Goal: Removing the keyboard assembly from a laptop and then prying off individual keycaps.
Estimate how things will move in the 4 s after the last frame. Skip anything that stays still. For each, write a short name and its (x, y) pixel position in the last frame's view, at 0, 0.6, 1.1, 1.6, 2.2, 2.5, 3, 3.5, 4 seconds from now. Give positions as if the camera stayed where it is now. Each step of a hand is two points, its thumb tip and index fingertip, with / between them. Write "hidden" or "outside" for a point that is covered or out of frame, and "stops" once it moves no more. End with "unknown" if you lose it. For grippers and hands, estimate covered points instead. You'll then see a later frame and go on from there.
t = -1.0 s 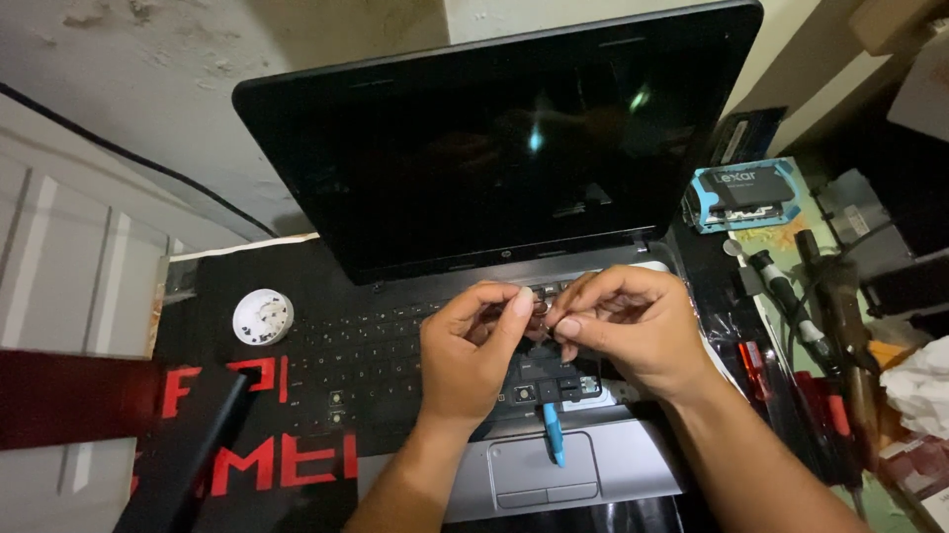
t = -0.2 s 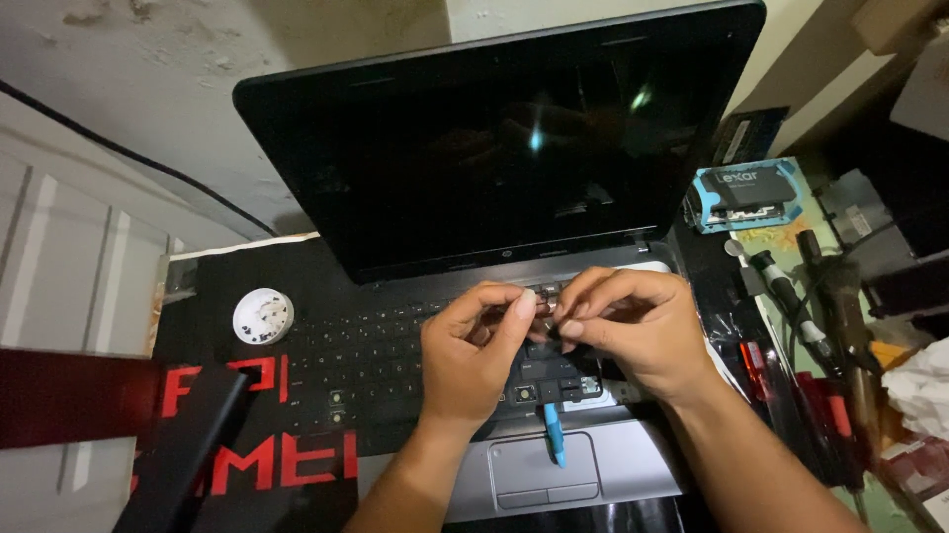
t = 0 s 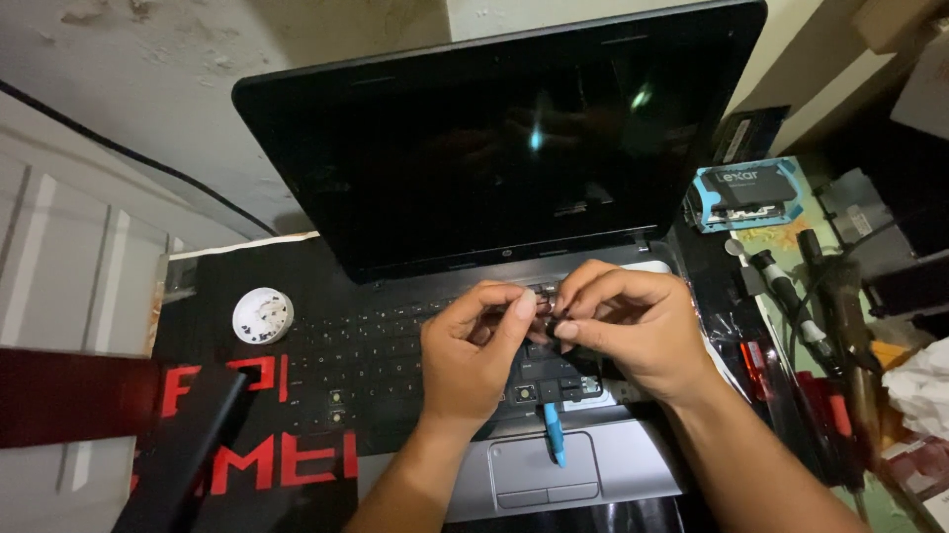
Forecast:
right hand: (556, 335)/(578, 324) (554, 333)/(574, 321) (564, 305)/(561, 306) (559, 310)/(565, 294) (556, 309)/(561, 293) (554, 309)/(559, 297) (552, 309)/(562, 296) (555, 306)/(567, 293) (550, 300)/(560, 297)

